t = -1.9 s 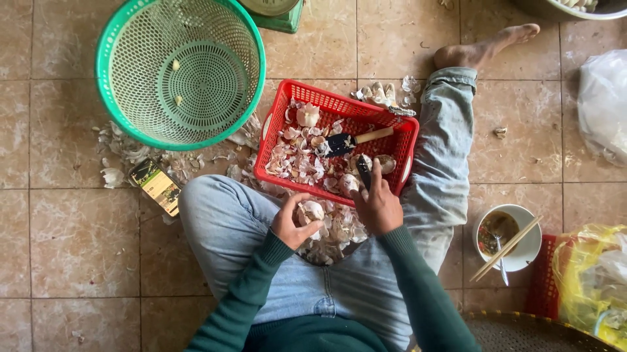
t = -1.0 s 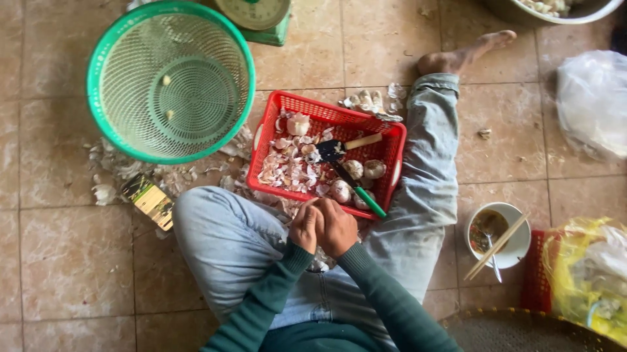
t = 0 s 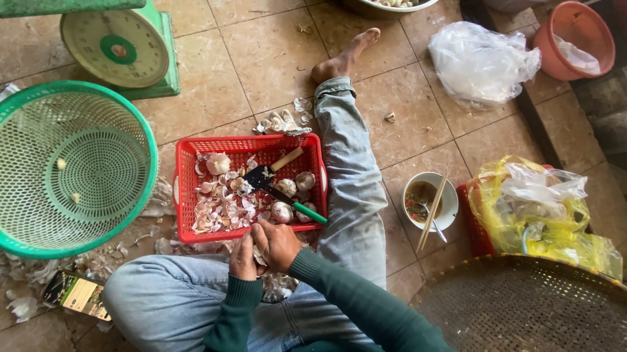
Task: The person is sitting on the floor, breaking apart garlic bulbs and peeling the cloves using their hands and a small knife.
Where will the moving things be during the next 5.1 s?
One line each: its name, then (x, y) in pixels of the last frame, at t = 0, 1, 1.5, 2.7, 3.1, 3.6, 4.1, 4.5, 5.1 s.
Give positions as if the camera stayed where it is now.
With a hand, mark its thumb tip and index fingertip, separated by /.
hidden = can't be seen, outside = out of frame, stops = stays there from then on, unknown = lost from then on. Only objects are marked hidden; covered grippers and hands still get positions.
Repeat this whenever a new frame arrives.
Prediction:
garlic bulb: (259, 252) (251, 248) (254, 241) (253, 241) (258, 246) (267, 251) (264, 243) (260, 233) (257, 220)
left hand: (244, 235)/(261, 238) (238, 226)/(258, 234) (245, 225)/(253, 233) (245, 240)/(247, 229) (250, 247)/(251, 238) (270, 259)/(256, 240) (251, 241)/(258, 236) (246, 224)/(255, 227) (246, 207)/(252, 215)
right hand: (254, 226)/(258, 239) (247, 226)/(252, 232) (254, 211)/(255, 232) (270, 247)/(271, 227) (289, 233)/(286, 236) (272, 252)/(269, 239) (257, 244)/(266, 237) (256, 231)/(265, 229) (259, 215)/(262, 218)

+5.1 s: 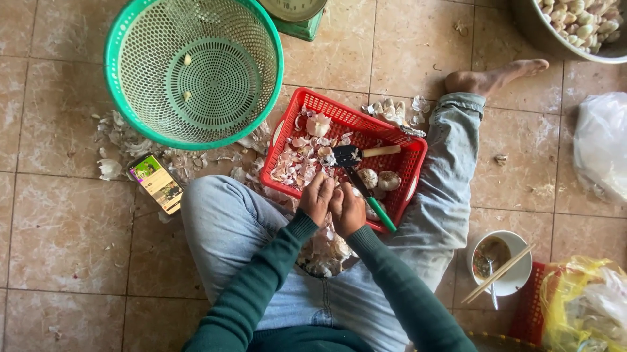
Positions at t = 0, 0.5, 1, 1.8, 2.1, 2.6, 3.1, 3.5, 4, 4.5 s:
garlic bulb: (333, 196) (330, 188) (329, 192) (315, 184) (323, 189) (323, 196) (318, 190) (334, 201) (332, 197) (328, 199)
left hand: (331, 179)/(331, 189) (324, 179)/(325, 182) (324, 181)/(324, 189) (306, 175)/(318, 176) (316, 179)/(323, 180) (321, 185)/(330, 183) (310, 175)/(318, 182) (323, 184)/(330, 191) (322, 182)/(327, 178) (320, 182)/(323, 190)
right hand: (336, 192)/(336, 195) (332, 188)/(331, 185) (330, 186)/(329, 187) (356, 171)/(355, 161) (319, 195)/(329, 177) (317, 196)/(319, 194) (336, 219)/(338, 222) (332, 206)/(338, 192) (362, 188)/(348, 190) (323, 195)/(326, 188)

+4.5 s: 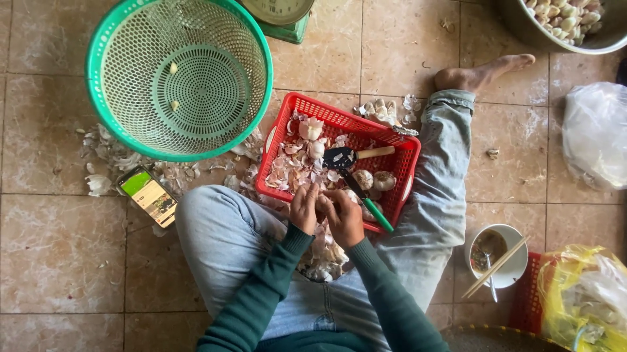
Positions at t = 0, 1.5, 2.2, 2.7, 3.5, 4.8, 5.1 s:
garlic bulb: (322, 202) (318, 200) (316, 200) (323, 197) (328, 199) (330, 194) (307, 173)
left hand: (313, 185)/(316, 193) (317, 190)/(316, 192) (322, 193)/(309, 186) (319, 187)/(318, 193) (318, 187)/(331, 190) (333, 193)/(332, 190) (316, 172)/(316, 169)
right hand: (318, 200)/(320, 192) (326, 196)/(320, 189) (321, 201)/(320, 193) (323, 194)/(331, 197) (325, 196)/(326, 213) (352, 193)/(339, 211) (345, 220)/(340, 240)

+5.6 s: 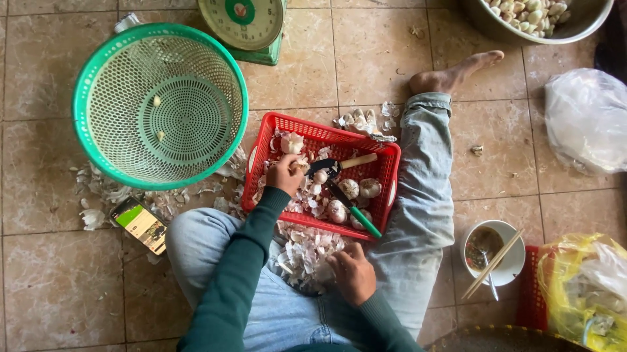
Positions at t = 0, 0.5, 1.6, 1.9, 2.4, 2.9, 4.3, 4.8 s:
garlic bulb chunk: (300, 164) (308, 214) (311, 244) (310, 241) (316, 244) (306, 217) (308, 259) (312, 259)
left hand: (295, 169)/(297, 158) (302, 218)/(303, 208) (305, 243)/(310, 229) (302, 239)/(311, 226) (310, 241)/(321, 231) (298, 208)/(302, 202) (306, 251)/(305, 249) (302, 248)/(311, 246)
right hand: (330, 260)/(335, 257) (327, 249)/(334, 237) (315, 244)/(310, 242) (311, 239)/(310, 237) (318, 245)/(312, 241) (327, 209)/(322, 203) (310, 251)/(318, 264) (323, 250)/(318, 273)

